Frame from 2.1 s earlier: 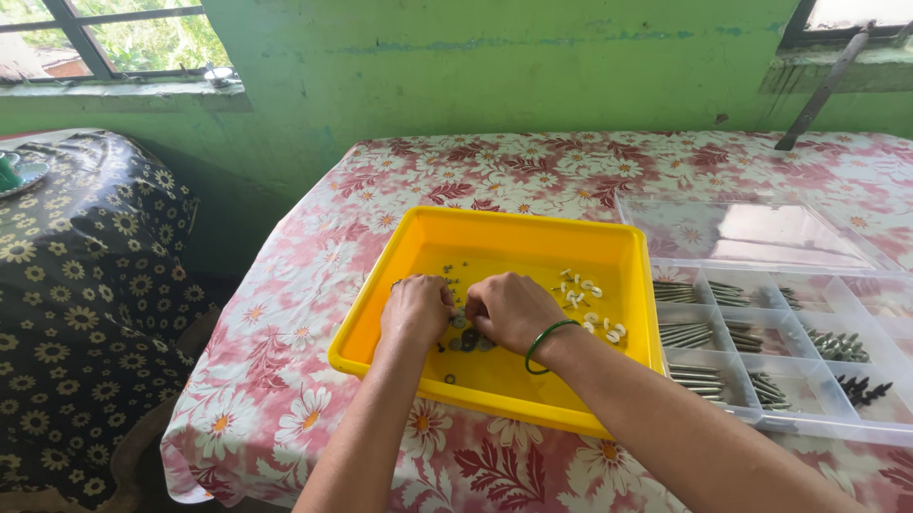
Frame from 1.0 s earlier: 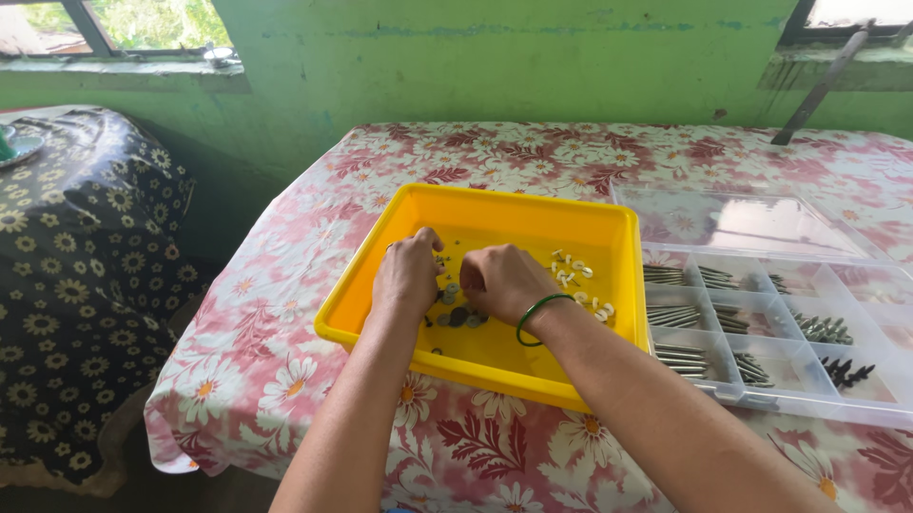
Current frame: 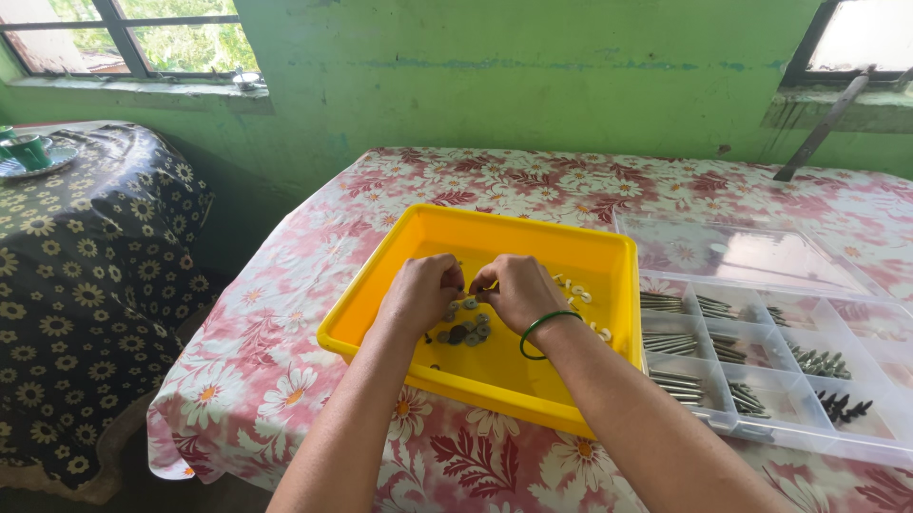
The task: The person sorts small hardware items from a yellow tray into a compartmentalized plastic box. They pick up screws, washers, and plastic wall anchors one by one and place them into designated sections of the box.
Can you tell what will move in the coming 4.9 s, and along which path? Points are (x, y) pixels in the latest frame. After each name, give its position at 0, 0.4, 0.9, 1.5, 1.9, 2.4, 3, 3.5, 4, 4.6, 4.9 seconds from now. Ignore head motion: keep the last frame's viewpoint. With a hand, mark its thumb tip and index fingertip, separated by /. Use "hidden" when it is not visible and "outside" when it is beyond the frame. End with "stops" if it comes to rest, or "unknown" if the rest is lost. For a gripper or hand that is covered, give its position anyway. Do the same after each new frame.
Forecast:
small black screw: (465, 294) (464, 296) (465, 294) (468, 295) (469, 292) (470, 291) (469, 289) (471, 290) (470, 288) (470, 276) (529, 268)
small black screw: (474, 294) (475, 296) (475, 296) (477, 291) (480, 281) (480, 280) (484, 281) (484, 288) (482, 290) (498, 273) (585, 246)
left hand: (458, 297)/(454, 282) (459, 299)/(459, 286) (460, 300)/(459, 289) (463, 300)/(463, 288) (462, 299)/(464, 289) (466, 298)/(463, 287) (465, 293)/(465, 281) (469, 298)/(461, 284) (466, 296)/(463, 283) (464, 279)/(467, 269) (524, 270)/(526, 259)
right hand: (480, 296)/(477, 289) (479, 295)/(479, 286) (479, 298)/(482, 286) (481, 293)/(477, 284) (488, 283)/(477, 274) (485, 289)/(478, 274) (490, 288)/(478, 272) (491, 287)/(485, 281) (488, 291)/(483, 282) (509, 269)/(496, 265) (595, 246)/(590, 240)

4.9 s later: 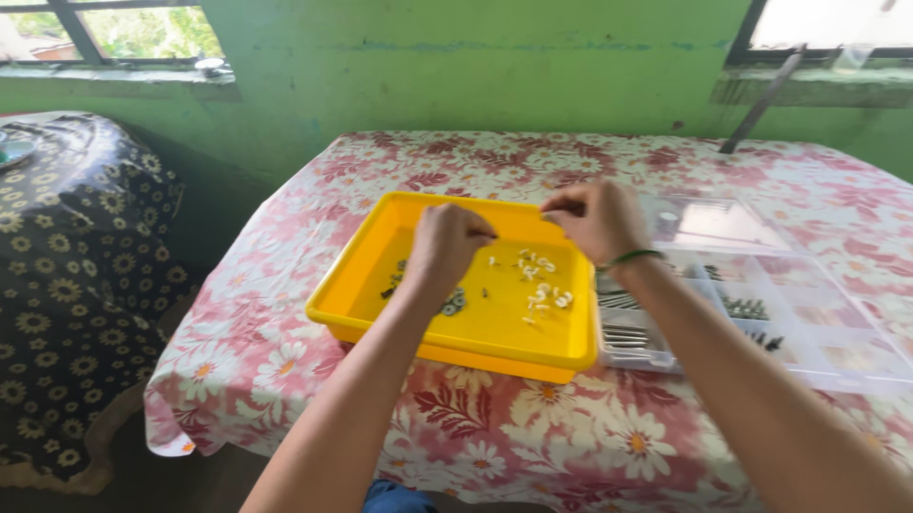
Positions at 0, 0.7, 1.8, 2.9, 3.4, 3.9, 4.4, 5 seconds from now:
left hand: (490, 240)/(492, 230) (784, 331)/(804, 323) (798, 333)/(802, 332) (394, 270)/(400, 261) (399, 276)/(405, 276) (410, 271)/(403, 261) (413, 263)/(415, 250) (417, 269)/(413, 257)
right hand: (552, 215)/(547, 210) (802, 334)/(814, 313) (810, 333)/(810, 301) (426, 273)/(408, 266) (422, 283)/(421, 279) (432, 258)/(438, 253) (446, 250)/(439, 249) (439, 265)/(436, 258)

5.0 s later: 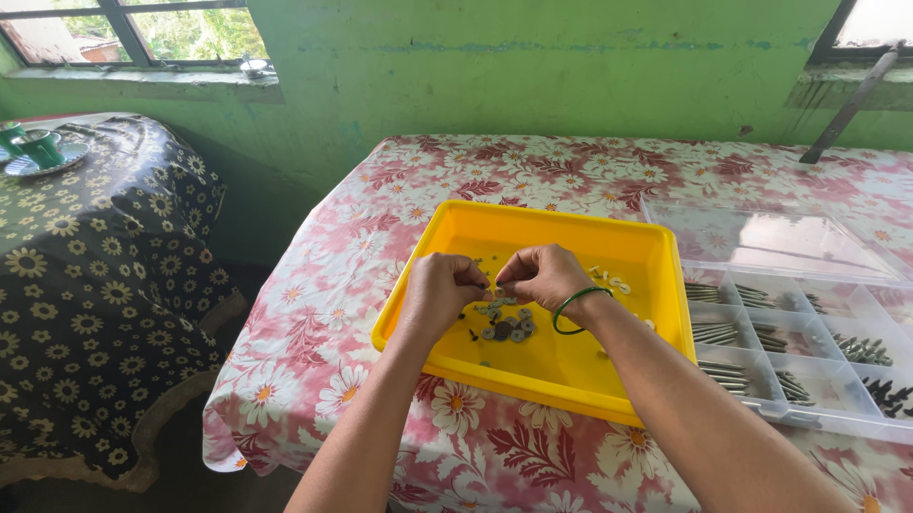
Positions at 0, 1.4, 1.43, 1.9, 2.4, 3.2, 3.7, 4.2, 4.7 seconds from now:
small black screw: (498, 289) (894, 329) (912, 336) hidden hidden hidden hidden hidden hidden
left hand: (485, 297)/(480, 283) (840, 337)/(840, 322) (854, 341)/(860, 329) outside outside outside (777, 303)/(769, 280) (475, 299)/(476, 285) (459, 322)/(459, 306)
right hand: (506, 290)/(503, 283) outside/(900, 315) outside outside outside outside (887, 321)/(878, 292) (541, 323)/(527, 310) (503, 320)/(492, 319)

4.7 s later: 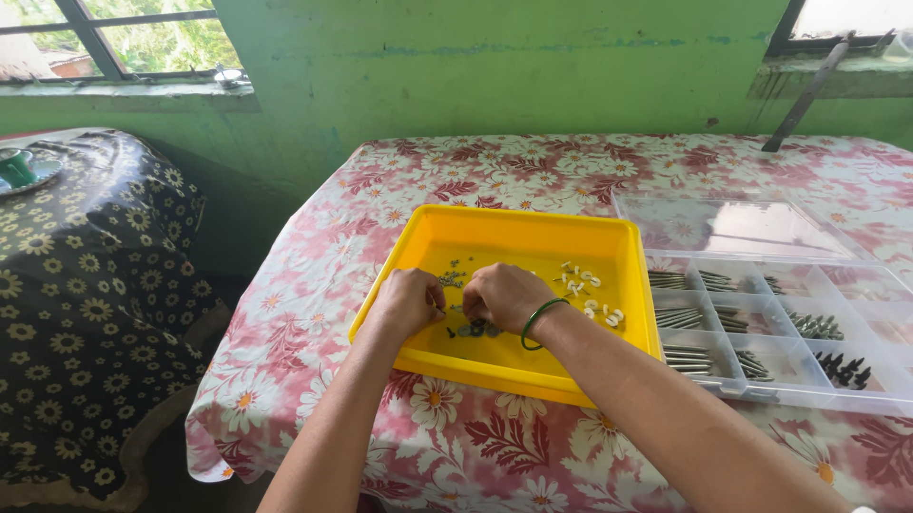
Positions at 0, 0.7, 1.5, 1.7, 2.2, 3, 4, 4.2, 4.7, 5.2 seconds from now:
small black screw: hidden (472, 292) (483, 266) (491, 256) (493, 261) (496, 267) (891, 339) (911, 374) hidden hidden
left hand: (439, 318)/(438, 302) (451, 316)/(444, 303) (464, 278)/(470, 262) (475, 254)/(478, 251) (484, 264)/(487, 257) (487, 266)/(475, 260) (813, 339)/(834, 325) (852, 359)/(878, 347) (851, 372)/(861, 359) (848, 346)/(863, 339)
right hand: (479, 314)/(469, 313) (479, 293)/(480, 287) (492, 269)/(483, 265) (498, 260)/(492, 257) (498, 260)/(492, 256) (500, 263)/(496, 259) (903, 331)/(900, 298) (911, 353)/(907, 309) (909, 366)/(892, 318) outside/(905, 308)

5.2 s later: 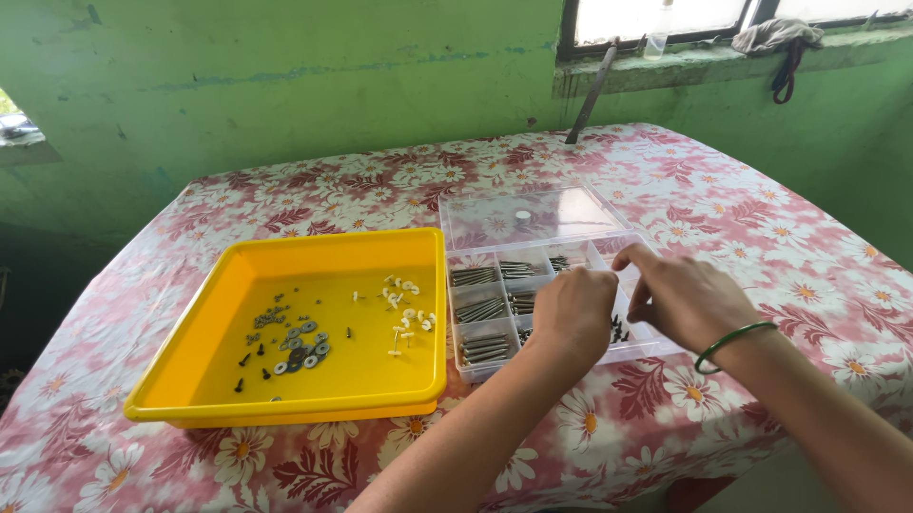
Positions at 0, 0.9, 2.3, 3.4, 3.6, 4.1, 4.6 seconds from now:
small black screw: hidden hidden (313, 302) (325, 301) (334, 299) (327, 300) (323, 296)
small black screw: hidden hidden (352, 304) (339, 290) stops
left hand: (591, 308)/(602, 299) (251, 338)/(245, 328) (309, 302)/(304, 298) (324, 303)/(329, 297) (330, 297)/(334, 300) (326, 306)/(316, 300) (322, 301)/(318, 292)
right hand: (635, 309)/(622, 268) (284, 344)/(270, 336) (367, 293)/(356, 286) (347, 288)/(342, 289) (346, 287)/(341, 289) (337, 284)/(338, 283) (339, 292)/(336, 286)

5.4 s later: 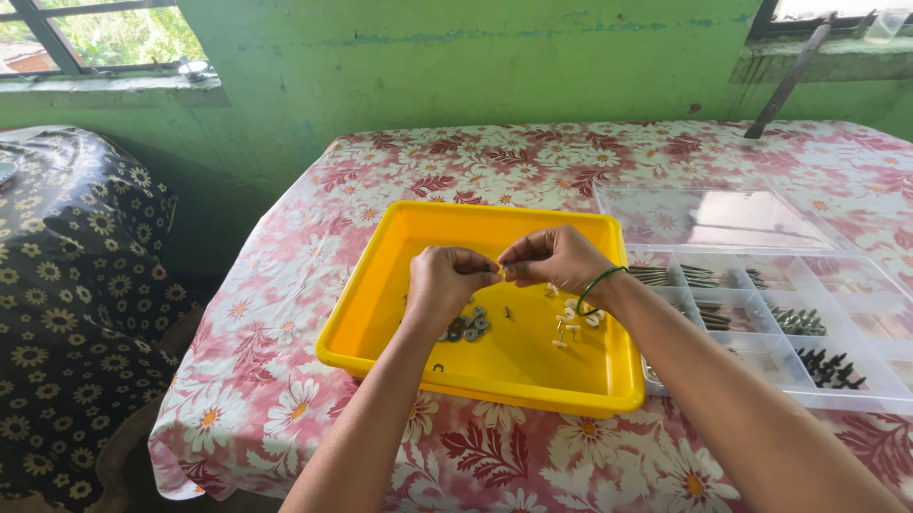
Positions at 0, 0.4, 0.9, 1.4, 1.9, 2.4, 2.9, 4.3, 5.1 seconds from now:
small black screw: (505, 269) (549, 226) (849, 310) hidden hidden hidden hidden hidden hidden
left hand: (494, 279)/(487, 268) (512, 277)/(499, 258) (789, 311)/(808, 305) (812, 350)/(827, 332) (821, 357)/(820, 340) (827, 351)/(833, 341) (757, 299)/(743, 287) (400, 314)/(409, 308) (424, 282)/(417, 283)
right hand: (512, 268)/(508, 263) (559, 230)/(548, 223) (857, 304)/(846, 291) (902, 359)/(901, 342) (889, 367)/(894, 350) (879, 380)/(880, 356) (879, 343)/(886, 323) (422, 316)/(426, 311) (446, 282)/(440, 276)

